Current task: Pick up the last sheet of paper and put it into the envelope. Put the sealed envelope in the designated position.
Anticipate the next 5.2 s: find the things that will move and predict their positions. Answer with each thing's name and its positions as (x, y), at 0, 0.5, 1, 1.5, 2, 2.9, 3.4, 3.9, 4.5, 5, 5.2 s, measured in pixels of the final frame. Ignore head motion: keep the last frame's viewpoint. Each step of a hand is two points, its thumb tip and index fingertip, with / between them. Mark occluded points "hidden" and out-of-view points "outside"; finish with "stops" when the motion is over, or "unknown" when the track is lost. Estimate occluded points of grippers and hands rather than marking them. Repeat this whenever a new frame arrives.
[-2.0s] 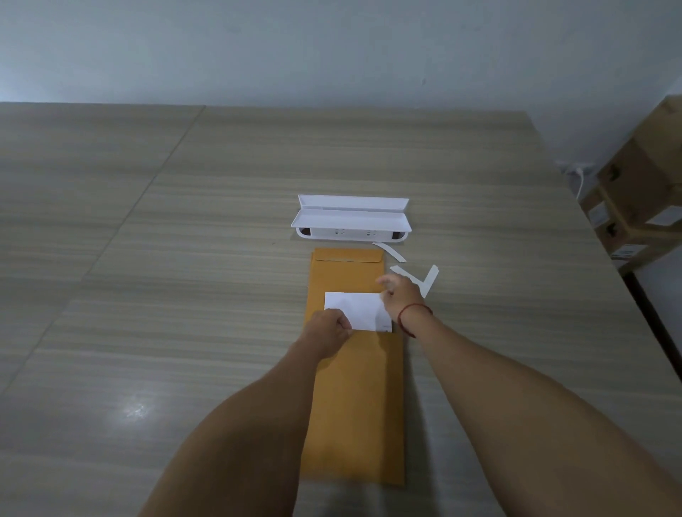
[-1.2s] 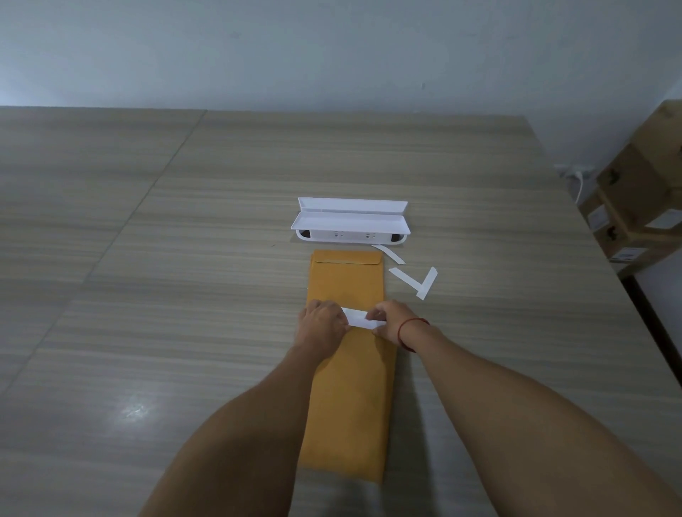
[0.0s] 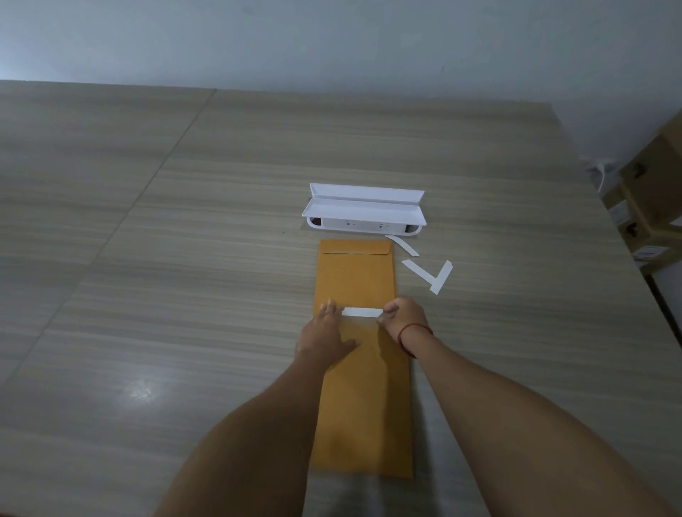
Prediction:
orange envelope with adhesive flap: (362, 390) (364, 391) (362, 391) (363, 390) (364, 394) (361, 400) (363, 391) (353, 312) (353, 305) (358, 296) (362, 291)
stack of sealed orange envelopes: (356, 277) (356, 277) (356, 277) (356, 277) (356, 277) (356, 277) (356, 277) (356, 277) (356, 255) (356, 231) (358, 228)
white adhesive backing strip: (362, 312) (360, 312) (358, 312) (431, 294) stops
left hand: (359, 339)/(338, 300) (357, 338)/(336, 299) (356, 341)/(334, 300) (358, 342)/(336, 304) (358, 337)/(344, 309) (334, 368)/(317, 340) (356, 372)/(322, 366) (341, 292)/(308, 285) (354, 288)/(314, 286) (352, 286)/(311, 277) (355, 283)/(310, 268)
right hand: (380, 316)/(383, 309) (371, 313)/(378, 312) (371, 312)/(373, 314) (439, 307)/(438, 306) (398, 317)/(385, 310) (406, 379)/(406, 340) (390, 374)/(396, 362) (379, 292)/(393, 283) (366, 284)/(390, 289) (375, 288)/(394, 275) (382, 283)/(399, 264)

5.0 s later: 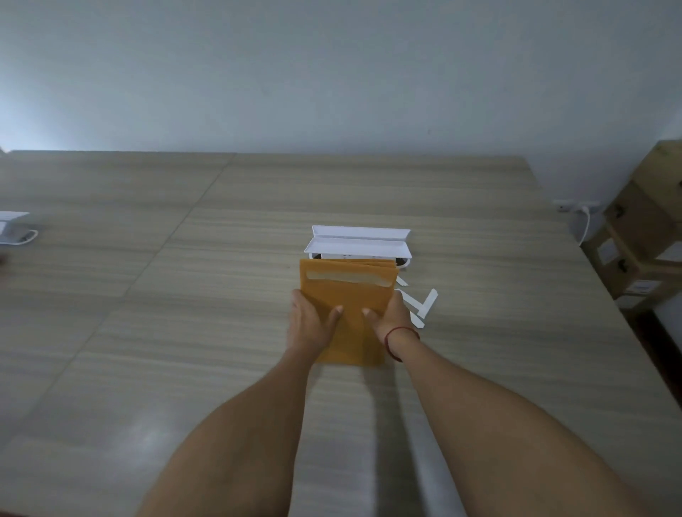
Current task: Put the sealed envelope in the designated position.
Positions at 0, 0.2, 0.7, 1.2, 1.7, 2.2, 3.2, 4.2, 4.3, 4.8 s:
orange envelope with adhesive flap: (348, 312) (350, 305) (349, 316) (351, 311) (494, 337) outside hidden hidden hidden hidden
left hand: (344, 305)/(310, 298) (345, 301)/(308, 290) (356, 319)/(314, 298) (350, 313)/(316, 296) (475, 298)/(450, 290) outside unknown
right hand: (364, 307)/(381, 297) (369, 301)/(383, 286) (373, 318)/(386, 308) (378, 315)/(389, 304) (524, 355)/(520, 344) outside unknown

